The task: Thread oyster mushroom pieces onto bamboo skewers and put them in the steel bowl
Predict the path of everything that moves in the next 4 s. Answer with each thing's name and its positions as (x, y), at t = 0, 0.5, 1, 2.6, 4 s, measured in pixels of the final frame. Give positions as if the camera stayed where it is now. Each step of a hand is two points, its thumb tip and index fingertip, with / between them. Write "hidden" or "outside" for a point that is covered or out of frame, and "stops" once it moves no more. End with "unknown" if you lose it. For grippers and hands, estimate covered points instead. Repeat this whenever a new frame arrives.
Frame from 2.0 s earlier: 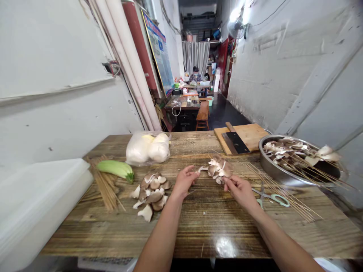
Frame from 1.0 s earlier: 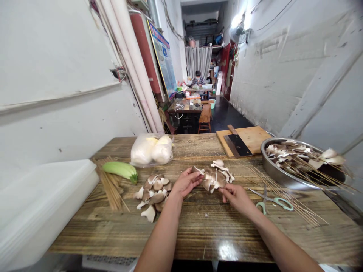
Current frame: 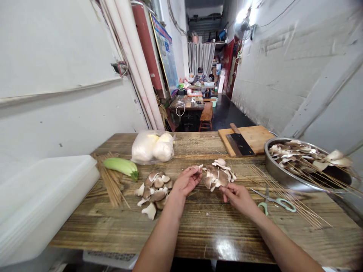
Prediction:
bamboo skewer full of mushrooms: (215, 180) (215, 180) (215, 180) (227, 167) (214, 181)
small oyster mushroom piece: hidden hidden hidden (209, 169) (198, 165)
left hand: (199, 169)/(197, 168) (198, 168)/(196, 168) (200, 169)/(198, 169) (208, 171)/(210, 171) (201, 167)/(199, 166)
right hand: (221, 188)/(225, 200) (220, 188)/(225, 201) (220, 188)/(224, 200) (231, 177)/(228, 181) (220, 189)/(224, 201)

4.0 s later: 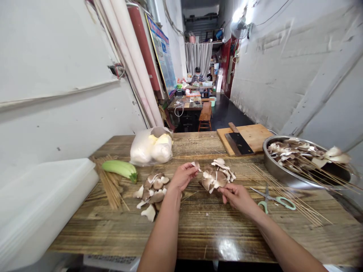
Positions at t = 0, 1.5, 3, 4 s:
bamboo skewer full of mushrooms: (213, 181) (215, 178) (219, 173) (291, 136)
small oyster mushroom piece: (196, 165) (204, 162) hidden hidden
right hand: (219, 189)/(224, 201) (220, 187)/(224, 199) (225, 181)/(225, 193) (296, 140)/(300, 145)

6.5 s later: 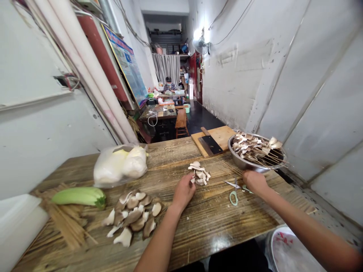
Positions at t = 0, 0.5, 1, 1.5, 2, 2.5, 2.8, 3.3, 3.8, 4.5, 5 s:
bamboo skewer: hidden (199, 167) (194, 179) (190, 178) (192, 184) (188, 179) (188, 179) (189, 180) (190, 180) (199, 179) (200, 177)
brown-capped oyster mushroom piece: (193, 180) (175, 168) (176, 169) (172, 167) (171, 166) (173, 166) (173, 166) (173, 166) (176, 167) (196, 177) (198, 173)
left hand: (193, 184)/(196, 175) (180, 173)/(176, 170) (176, 172)/(173, 170) (171, 172)/(170, 169) (168, 170)/(167, 170) (172, 170)/(170, 168) (170, 170)/(169, 169) (170, 170)/(168, 170) (173, 170)/(172, 169) (191, 175)/(192, 174) (189, 178)/(189, 176)
right hand: (248, 176)/(247, 179) (207, 173)/(204, 172) (201, 183)/(197, 182) (201, 185)/(195, 180) (203, 183)/(196, 180) (196, 188)/(189, 181) (198, 188)/(190, 182) (199, 188)/(190, 183) (199, 188)/(190, 183) (199, 178)/(199, 185) (200, 177)/(200, 185)

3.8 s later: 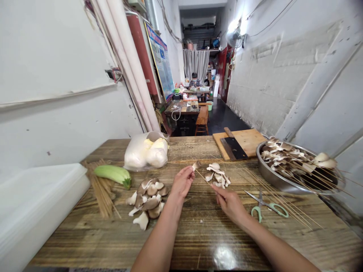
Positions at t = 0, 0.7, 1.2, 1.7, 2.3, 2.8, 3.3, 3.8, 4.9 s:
bamboo skewer: (209, 183) (219, 184) (220, 182) (213, 187) (220, 185) (221, 183) (221, 182) (212, 191) (211, 189)
brown-capped oyster mushroom piece: (196, 165) (216, 181) (219, 177) (213, 185) (218, 181) (220, 179) (219, 179) (212, 189) (212, 188)
white-stemmed oyster mushroom piece: hidden hidden (207, 177) (195, 170) (200, 175) (200, 175) (202, 180) (192, 173) (189, 171)
left hand: (193, 168)/(191, 167) (211, 177)/(211, 176) (207, 179)/(207, 177) (196, 171)/(192, 172) (194, 170)/(195, 170) (194, 173)/(191, 172) (205, 180)/(202, 179) (192, 171)/(191, 172) (189, 173)/(187, 171)
right hand: (218, 194)/(208, 185) (220, 183)/(218, 191) (220, 182)/(219, 190) (215, 190)/(216, 201) (219, 185)/(219, 195) (222, 183)/(220, 192) (222, 183)/(221, 193) (216, 193)/(217, 204) (215, 193)/(217, 204)

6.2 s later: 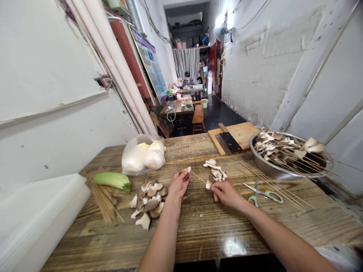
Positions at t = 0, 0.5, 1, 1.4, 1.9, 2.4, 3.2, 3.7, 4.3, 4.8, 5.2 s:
bamboo skewer: (208, 184) (209, 184) (210, 179) (230, 162) (226, 166) (219, 169) (204, 186) (205, 185) (205, 185) (205, 184) (217, 167)
white-stemmed oyster mushroom piece: (188, 170) (190, 169) (208, 177) (225, 158) (221, 160) (213, 165) (201, 187) (201, 186) (201, 186) (201, 186) hidden
small pale oyster mushroom piece: hidden hidden hidden hidden hidden (191, 173) (184, 169) (186, 169) (188, 171) (196, 176) (213, 159)
left hand: (187, 170)/(185, 170) (190, 170)/(187, 171) (207, 176)/(204, 176) (210, 181)/(210, 178) (220, 185)/(222, 180) (192, 170)/(191, 168) (182, 168)/(182, 168) (185, 168)/(185, 169) (189, 171)/(189, 171) (199, 175)/(198, 176) (194, 172)/(196, 173)
right hand: (212, 189)/(216, 199) (212, 188)/(214, 199) (213, 182)/(214, 193) (230, 163)/(227, 165) (226, 166)/(223, 171) (220, 171)/(219, 181) (208, 189)/(213, 200) (209, 189)/(213, 199) (209, 188)/(212, 199) (209, 187)/(212, 198) (221, 172)/(221, 180)

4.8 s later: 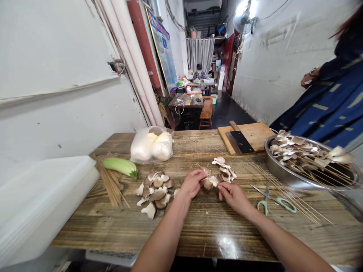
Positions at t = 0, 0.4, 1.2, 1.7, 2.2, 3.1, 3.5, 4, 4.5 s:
bamboo skewer: (213, 182) (229, 166) (239, 161) (223, 172) (214, 182) (215, 179) stops
small pale oyster mushroom piece: (205, 173) (225, 158) (236, 154) (218, 164) (209, 176) stops
white oyster mushroom piece: hidden hidden (220, 173) (198, 165) (195, 164) stops
left hand: (208, 172)/(207, 173) (203, 168)/(204, 169) (225, 176)/(221, 167) (202, 168)/(199, 165) (196, 165)/(195, 160) (191, 164)/(192, 163) (195, 164)/(193, 163) stops
right hand: (218, 186)/(220, 197) (233, 172)/(232, 180) (241, 166)/(235, 171) (227, 177)/(227, 188) (220, 186)/(223, 197) (220, 184)/(222, 195) stops

